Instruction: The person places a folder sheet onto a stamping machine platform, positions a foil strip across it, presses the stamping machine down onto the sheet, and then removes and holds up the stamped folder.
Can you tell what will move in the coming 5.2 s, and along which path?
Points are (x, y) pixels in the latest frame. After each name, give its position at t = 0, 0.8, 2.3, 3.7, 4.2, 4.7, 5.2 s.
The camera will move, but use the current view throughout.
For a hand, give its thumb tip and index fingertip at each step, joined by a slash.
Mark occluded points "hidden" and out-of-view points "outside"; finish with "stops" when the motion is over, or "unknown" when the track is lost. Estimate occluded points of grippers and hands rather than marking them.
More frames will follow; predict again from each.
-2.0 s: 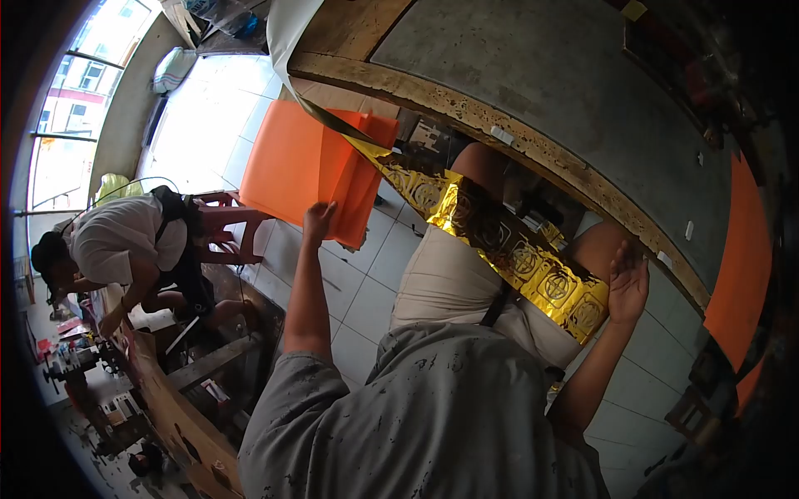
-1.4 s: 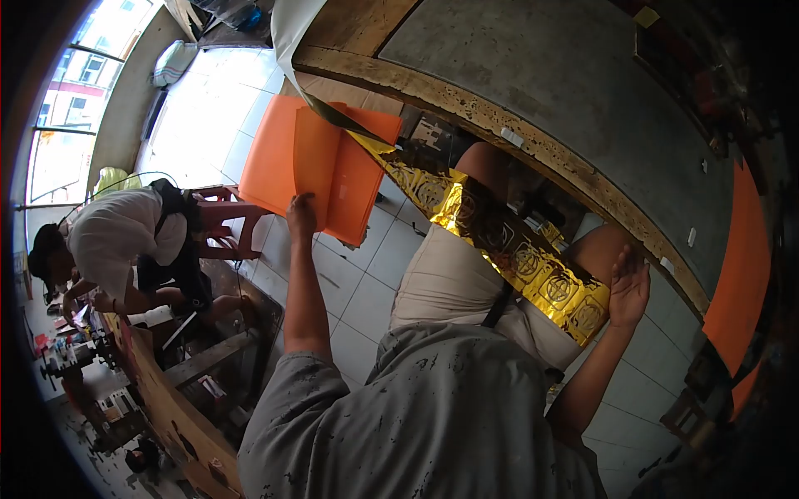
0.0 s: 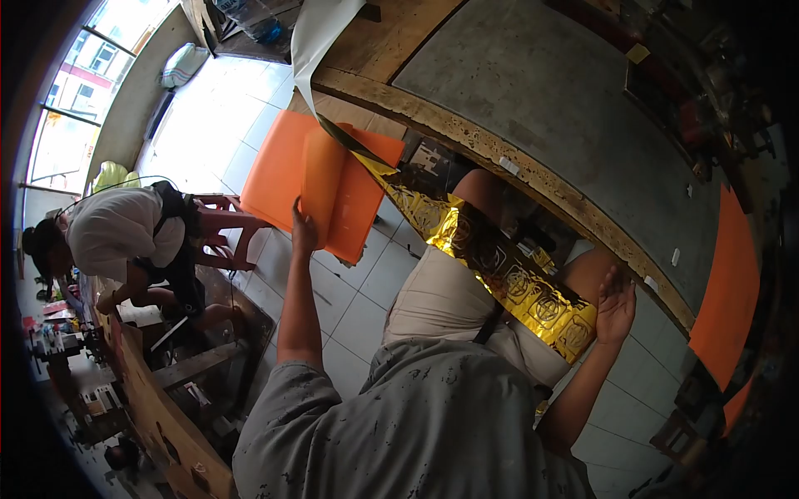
orange folder sheet: (322, 181) (327, 179) (325, 178) (326, 182) (319, 184) (353, 250) (318, 327)
left hand: (307, 215)/(306, 203) (347, 221)/(341, 219) (314, 215)/(319, 211) (319, 215)/(313, 208) (305, 196)/(306, 200) (407, 305)/(400, 292) (408, 309)/(406, 295)
right hand: (635, 286)/(621, 267) (635, 291)/(624, 273) (634, 287)/(623, 268) (634, 289)/(624, 272) (614, 288)/(606, 269) (366, 312)/(377, 252) (412, 368)/(379, 335)

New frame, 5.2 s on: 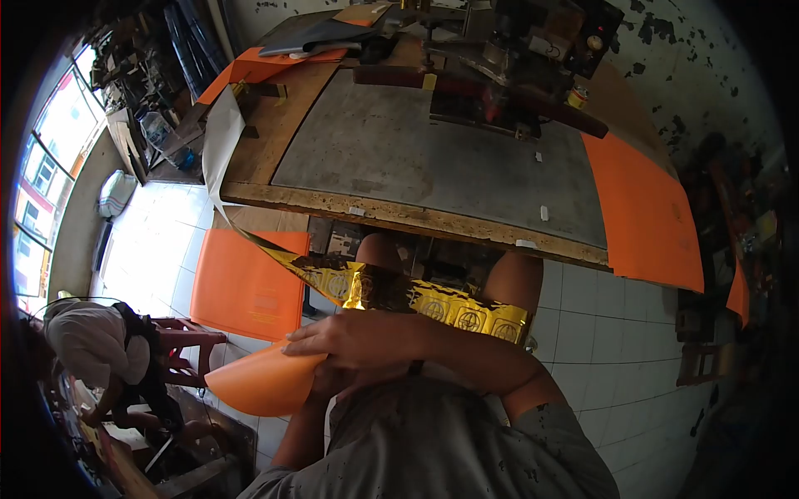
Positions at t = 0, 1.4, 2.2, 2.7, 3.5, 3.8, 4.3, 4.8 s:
orange folder sheet: (265, 380) (431, 210) (428, 165) (425, 163) (436, 157) (460, 130) (420, 153) (417, 163)
left hand: (340, 357)/(335, 347) (306, 123)/(298, 109) (333, 239)/(331, 225) (513, 248)/(497, 196) (428, 207)/(430, 177) (383, 115)/(378, 105) (344, 185)/(349, 178) (347, 201)/(355, 191)
right hand: (319, 367)/(289, 348) (561, 206)/(562, 206) (565, 276)/(568, 259) (527, 259)/(526, 234) (570, 216)/(562, 202) (587, 121)/(578, 116) (552, 220)/(547, 211) (543, 239)/(536, 226)

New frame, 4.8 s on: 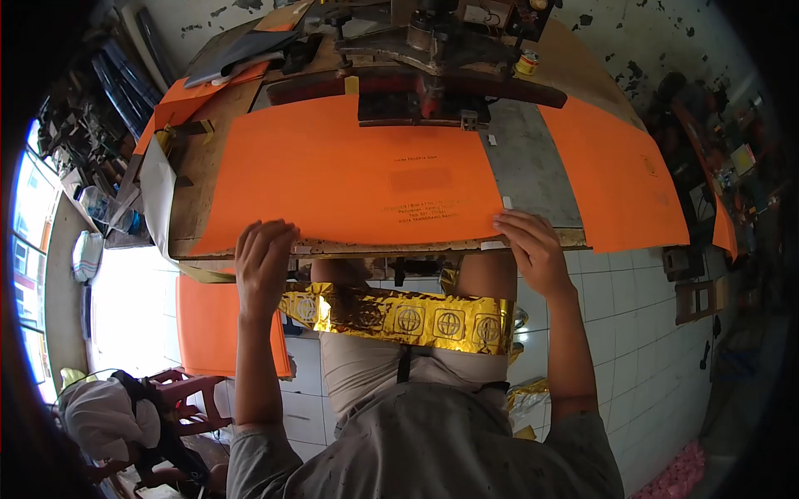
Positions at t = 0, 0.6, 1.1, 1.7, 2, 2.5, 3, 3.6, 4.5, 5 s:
orange folder sheet: (356, 178) (358, 173) (363, 178) (368, 182) (372, 183) (371, 188) (380, 187) (366, 181) (364, 182) (355, 180)
left hand: (287, 244)/(292, 233) (277, 240)/(287, 228) (287, 261)/(297, 240) (305, 266)/(309, 238) (307, 266)/(311, 237) (315, 261)/(309, 236) (300, 251)/(296, 221) (297, 249)/(292, 224) (301, 249)/(290, 228) (304, 242)/(290, 226)
right hand: (510, 237)/(499, 224) (518, 244)/(501, 226) (520, 248)/(506, 232) (495, 260)/(496, 244) (489, 266)/(492, 245) (497, 269)/(501, 241) (517, 249)/(507, 222) (509, 257)/(504, 227) (497, 253)/(501, 230) (496, 252)/(501, 232)

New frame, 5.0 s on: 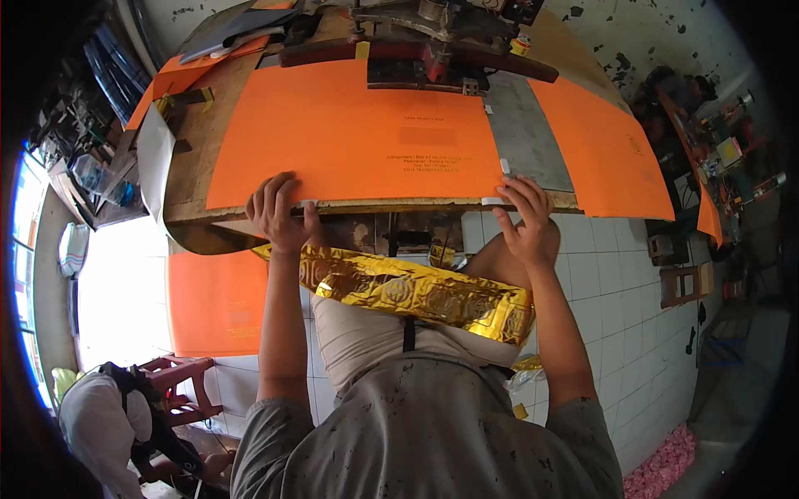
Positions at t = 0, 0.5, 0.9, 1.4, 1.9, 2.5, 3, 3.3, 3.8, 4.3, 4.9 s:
orange folder sheet: (360, 140) (368, 143) (368, 141) (370, 130) (372, 130) (371, 136) (372, 139) (373, 137) (374, 131) stops
left hand: (311, 194)/(296, 180) (307, 197)/(299, 184) (315, 201)/(310, 185) (317, 201)/(313, 184) (320, 202)/(310, 189) (323, 206)/(313, 190) (324, 208)/(312, 193) (323, 210)/(311, 194) (328, 208)/(315, 191) (331, 204)/(318, 185) (319, 200)/(303, 175)
right hand: (496, 207)/(501, 188) (505, 234)/(516, 194) (496, 208)/(502, 178) (493, 205)/(494, 181) (495, 207)/(495, 189) (493, 211)/(495, 194) (493, 213)/(496, 195) (492, 211)/(495, 193) (495, 210)/(494, 192) (494, 204)/(496, 181) (493, 206)/(497, 185)

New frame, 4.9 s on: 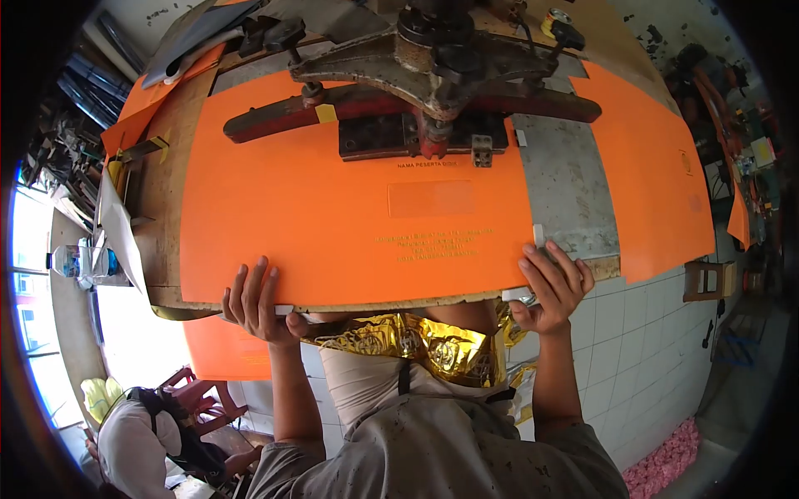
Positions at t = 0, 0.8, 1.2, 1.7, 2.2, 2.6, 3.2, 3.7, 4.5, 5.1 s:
orange folder sheet: (352, 200) (358, 157) (361, 157) (372, 194) (367, 250) (357, 235) (339, 228) (351, 174) (358, 155) (361, 266)
left hand: (290, 314)/(269, 269) (289, 316)/(274, 277) (290, 316)/(275, 278) (292, 310)/(274, 269) (295, 308)/(276, 266) (294, 306)/(275, 268) (297, 304)/(274, 270) (298, 311)/(273, 275) (295, 315)/(272, 281) (237, 337)/(218, 315)

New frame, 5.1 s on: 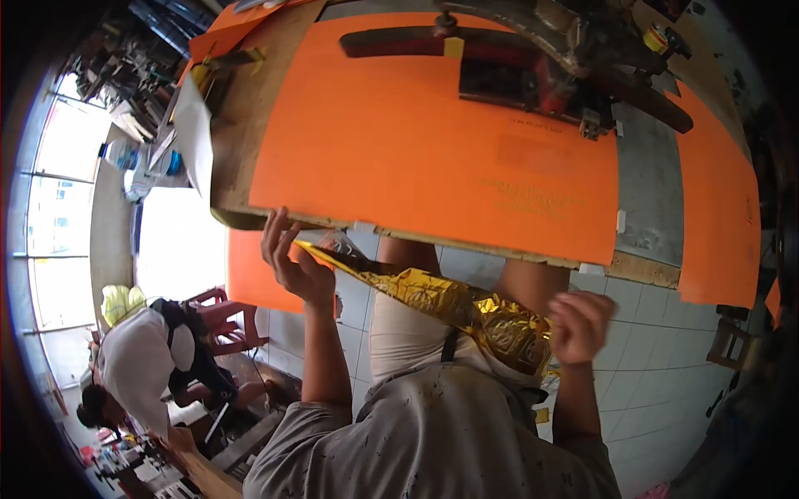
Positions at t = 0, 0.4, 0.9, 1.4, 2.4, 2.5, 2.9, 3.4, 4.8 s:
gold foil strip: (422, 293) (401, 289) (397, 337) (485, 205) (480, 92) (482, 91) (446, 79) (436, 75) (419, 79)
left hand: (306, 247)/(289, 222) (293, 240)/(278, 239) (254, 283)/(207, 248) (335, 164)/(329, 134) (357, 94)/(358, 70) (354, 90)/(363, 69) (346, 88)/(358, 60) (349, 91)/(363, 65) (395, 273)/(416, 278)
right hand: (549, 315)/(557, 295) (469, 311)/(480, 295) (606, 407)/(619, 394) (711, 306)/(706, 315) (708, 146)/(713, 157) (708, 144)/(714, 155) (709, 140)/(713, 152) (708, 140)/(711, 150) (664, 217)/(672, 203)

